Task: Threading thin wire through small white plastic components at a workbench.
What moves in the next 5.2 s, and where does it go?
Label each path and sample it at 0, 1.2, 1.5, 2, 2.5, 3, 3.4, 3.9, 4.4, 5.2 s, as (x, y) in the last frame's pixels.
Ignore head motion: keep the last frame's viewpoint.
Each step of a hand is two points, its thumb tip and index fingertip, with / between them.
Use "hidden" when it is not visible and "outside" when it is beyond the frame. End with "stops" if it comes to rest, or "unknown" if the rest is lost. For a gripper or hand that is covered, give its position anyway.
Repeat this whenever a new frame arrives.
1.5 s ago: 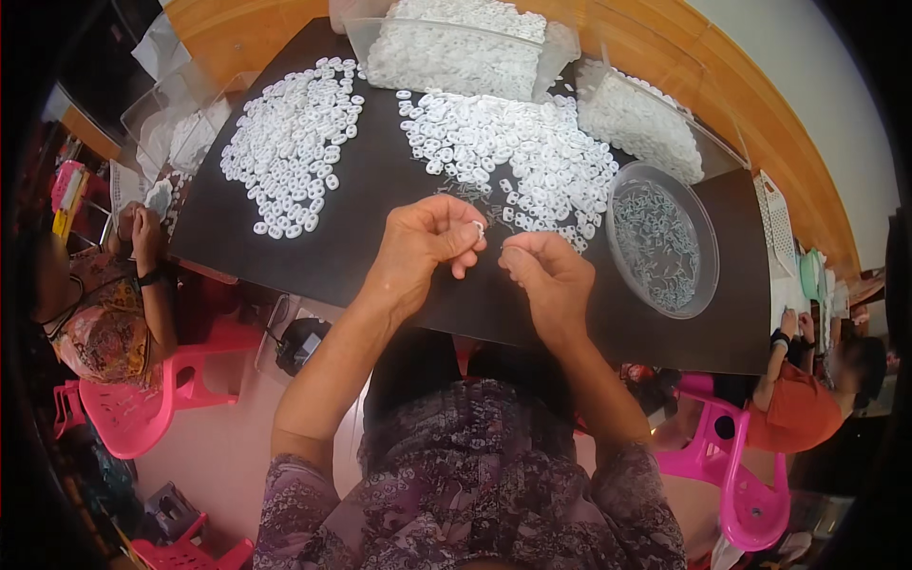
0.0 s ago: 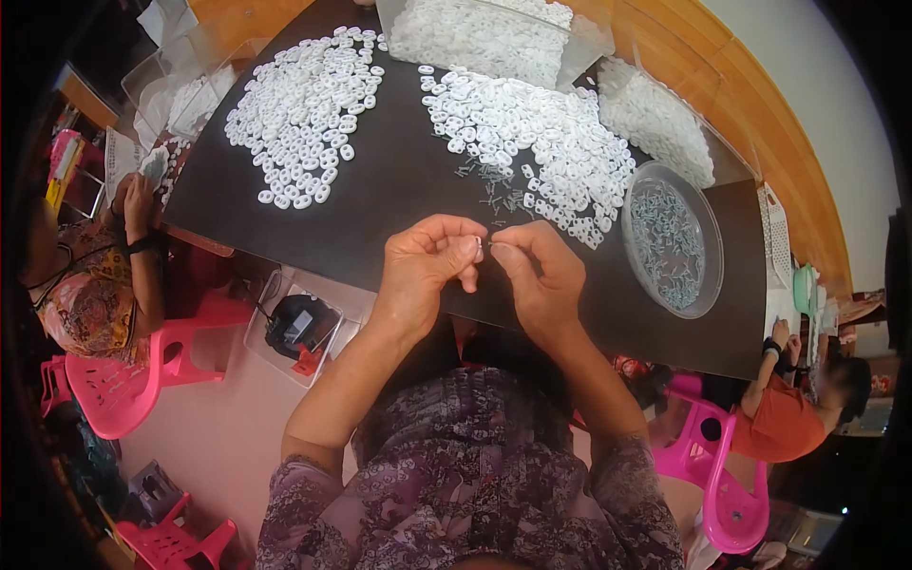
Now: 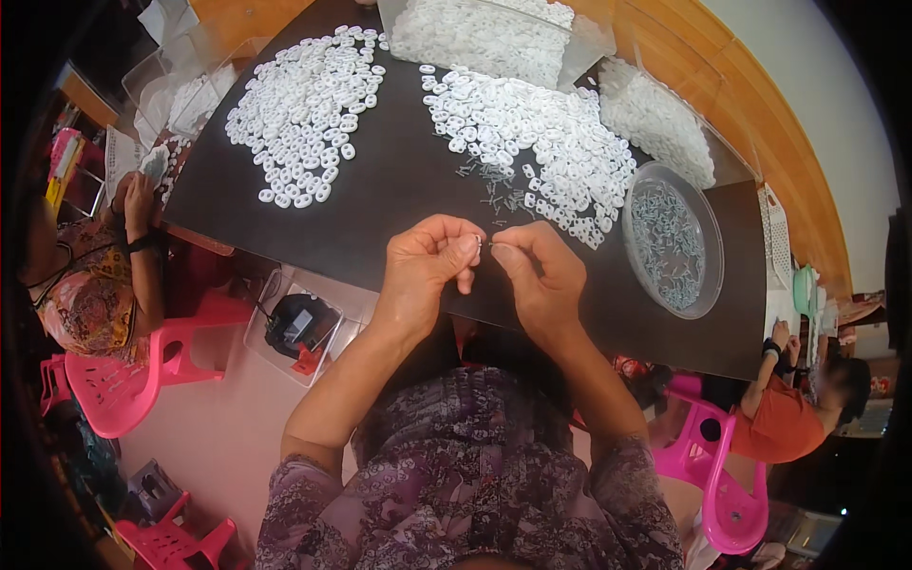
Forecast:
small white plastic insert: (476, 245) (471, 247) (467, 245) (466, 248) (465, 230) (467, 233) (464, 231) (465, 221) (460, 232) (457, 236)
thin metal pin: (487, 244) hidden hidden hidden (475, 230) (478, 234) (476, 232) (475, 220) (470, 227) hidden
white oval two-hole plastic shell: hidden hidden hidden hidden hidden hidden (518, 158) (491, 202) (480, 217) (465, 224)
left hand: (474, 235)/(480, 237) (472, 252)/(470, 251) (468, 244)/(471, 241) (465, 249)/(468, 248) (461, 226)/(464, 229) (463, 230)/(467, 229) (461, 229)/(465, 229) (460, 217)/(464, 214) (459, 233)/(463, 221) (459, 237)/(458, 219)
right hand: (505, 246)/(502, 240) (488, 249)/(487, 250) (485, 247)/(482, 247) (491, 247)/(489, 248) (538, 167)/(538, 165) (506, 159)/(517, 158) (523, 157)/(521, 149) (503, 196)/(497, 189) (490, 214)/(484, 204) (477, 223)/(471, 213)

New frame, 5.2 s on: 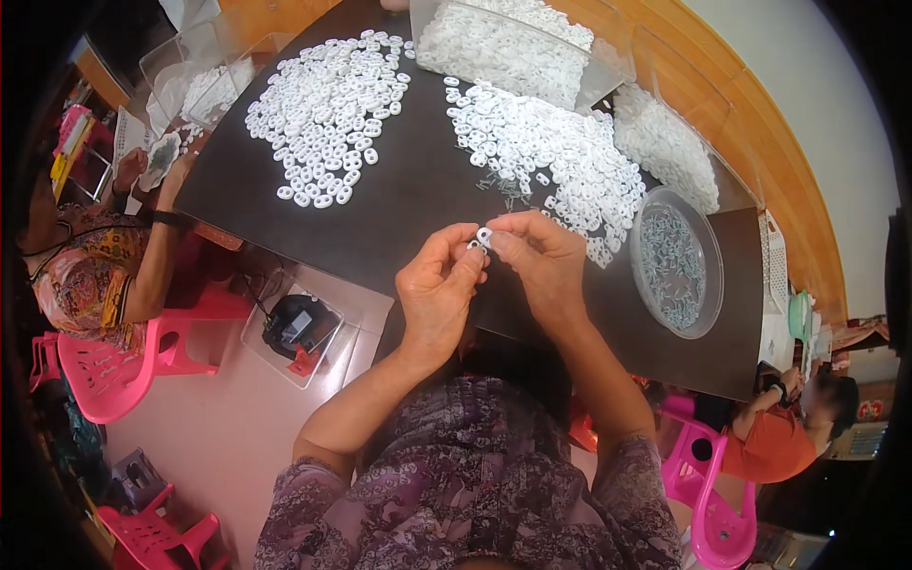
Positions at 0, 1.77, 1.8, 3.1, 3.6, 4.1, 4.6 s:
white oval two-hole plastic shell: (484, 237) (485, 251) (485, 253) (484, 281) (495, 264) (714, 100) hidden
left hand: (478, 249)/(478, 231) (476, 256)/(482, 235) (476, 256)/(482, 235) (470, 280)/(476, 268) (468, 261)/(477, 247) (465, 192)/(467, 183) (460, 184)/(464, 183)
right hand: (497, 237)/(491, 227) (490, 270)/(493, 242) (488, 273)/(493, 243) (477, 290)/(491, 270) (504, 269)/(510, 251) (718, 103)/(720, 99) (655, 128)/(656, 119)

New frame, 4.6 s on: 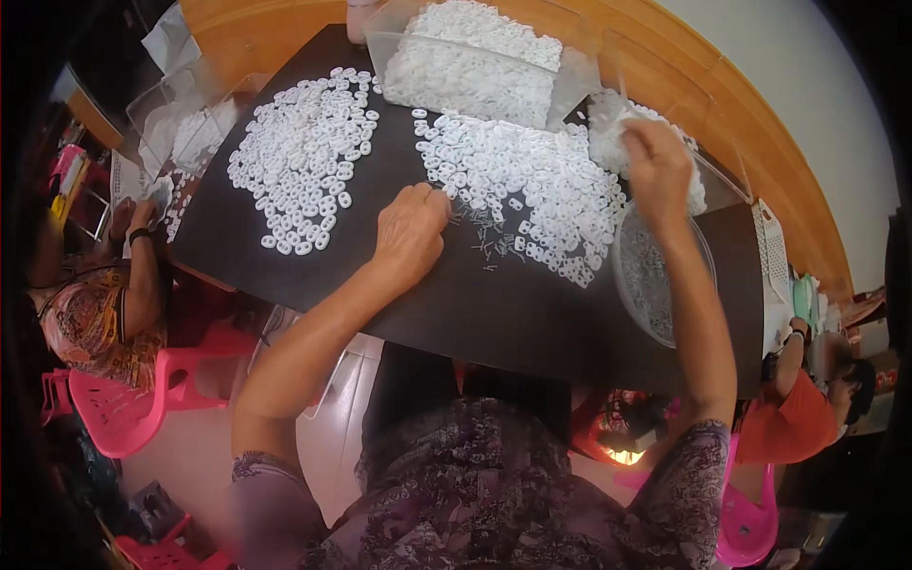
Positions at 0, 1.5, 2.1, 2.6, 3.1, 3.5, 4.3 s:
left hand: (435, 217)/(438, 217) (421, 210)/(431, 201) (405, 196)/(413, 182) (405, 200)/(412, 187) (444, 193)/(455, 183) (469, 179)/(470, 176) (477, 242)/(477, 243)
right hand: (626, 138)/(626, 129) (413, 294)/(419, 293) (448, 264)/(440, 255) (415, 277)/(414, 276) (488, 293)/(485, 284) (515, 290)/(513, 282) (510, 273)/(510, 260)

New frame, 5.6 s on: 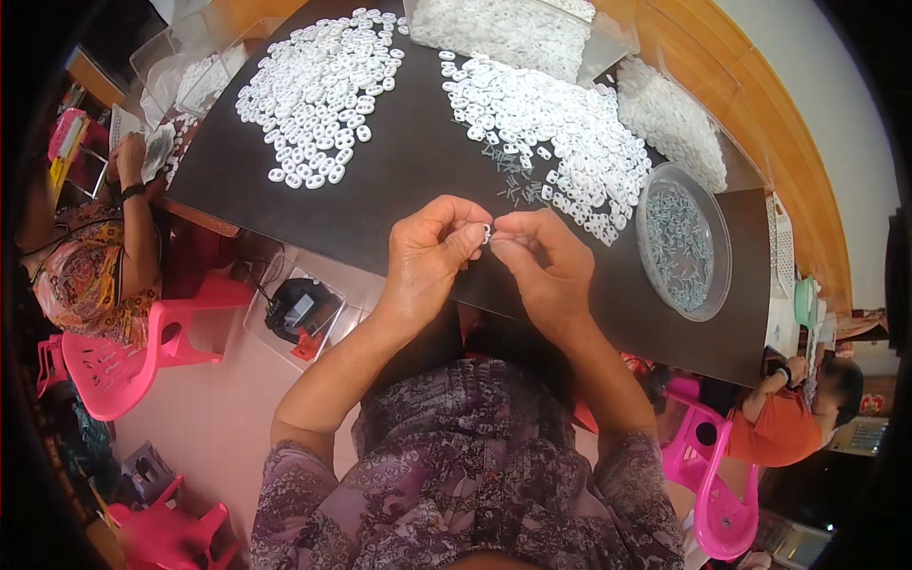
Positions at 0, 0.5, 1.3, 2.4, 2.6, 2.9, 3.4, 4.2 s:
small white plastic insert: (484, 234) (483, 238) (473, 230) (466, 209) (463, 208) (459, 206) (471, 216) (484, 240)
white oval two-hole plastic shell: hidden hidden hidden hidden hidden (504, 134) (493, 195) (494, 224)
left hand: (485, 228)/(488, 224) (482, 231)/(484, 230) (468, 226)/(472, 219) (461, 203)/(469, 194) unknown
right hand: (502, 242)/(502, 224) (498, 243)/(500, 226) (490, 235)/(490, 224) (519, 137)/(519, 132) (511, 135)/(513, 133) (517, 134)/(518, 131) (506, 198)/(499, 182) (510, 207)/(492, 216)

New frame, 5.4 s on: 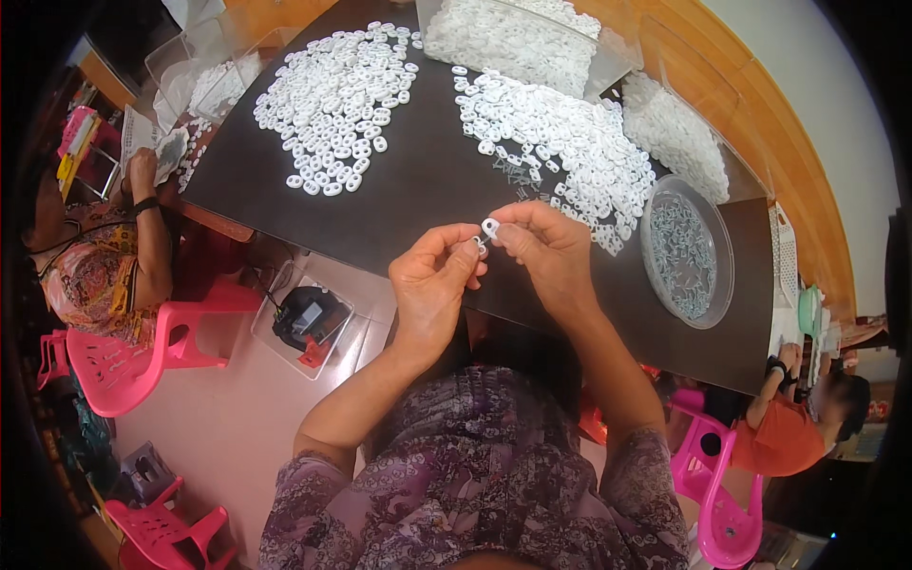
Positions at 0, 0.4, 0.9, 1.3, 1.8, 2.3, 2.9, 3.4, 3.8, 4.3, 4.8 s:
small white plastic insert: (479, 247) (481, 248) (483, 248) (485, 248) (488, 260) (481, 263) (474, 263) (471, 260) (474, 260) (470, 262) (470, 269)
white oval two-hole plastic shell: (490, 228) (485, 232) (481, 236) (486, 236) (489, 245) (480, 249) (475, 249) (471, 246) (473, 248) (470, 251) (469, 258)
left hand: (475, 242)/(479, 231) (474, 243)/(477, 230) (474, 241)/(476, 219) (472, 241)/(476, 220) (479, 252)/(484, 231) (472, 258)/(475, 234) (462, 256)/(466, 235) (458, 254)/(460, 232) (460, 255)/(467, 233) (458, 257)/(465, 236) (457, 266)/(459, 244)
right hand: (503, 230)/(495, 218) (498, 236)/(491, 223) (496, 250)/(488, 227) (489, 261)/(493, 228) (503, 255)/(496, 234) (497, 257)/(486, 237) (490, 254)/(483, 239) (479, 269)/(476, 237) (479, 269)/(479, 239) (476, 270)/(473, 241) (468, 278)/(476, 245)

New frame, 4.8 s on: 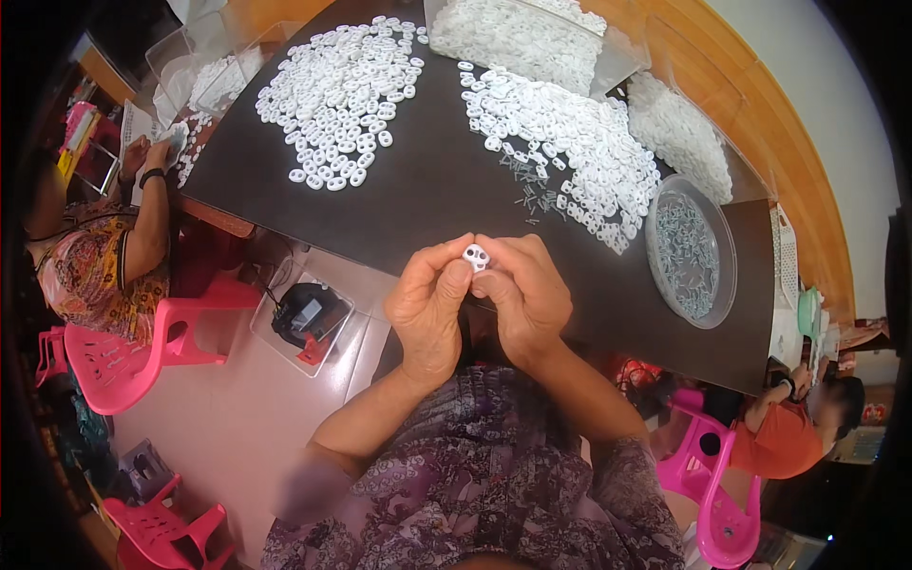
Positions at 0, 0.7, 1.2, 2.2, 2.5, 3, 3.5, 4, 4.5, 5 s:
white oval two-hole plastic shell: (476, 255) (475, 258) (471, 258) (539, 219) (739, 114) hidden hidden hidden hidden hidden
left hand: (464, 262)/(466, 241) (463, 261)/(465, 242) (458, 260)/(464, 245) (481, 254)/(482, 220) (497, 253)/(504, 235) (493, 219)/(496, 205) (495, 224)/(497, 214) (504, 225)/(505, 212) (525, 227)/(534, 216) (521, 205)/(506, 221)
right hand: (475, 276)/(484, 242) (471, 272)/(483, 244) (467, 272)/(480, 243) (553, 230)/(555, 212) (744, 122)/(746, 113) (564, 188)/(564, 184) (558, 220)/(566, 221) (552, 222)/(559, 224) (545, 231)/(544, 233) (538, 230)/(543, 230)

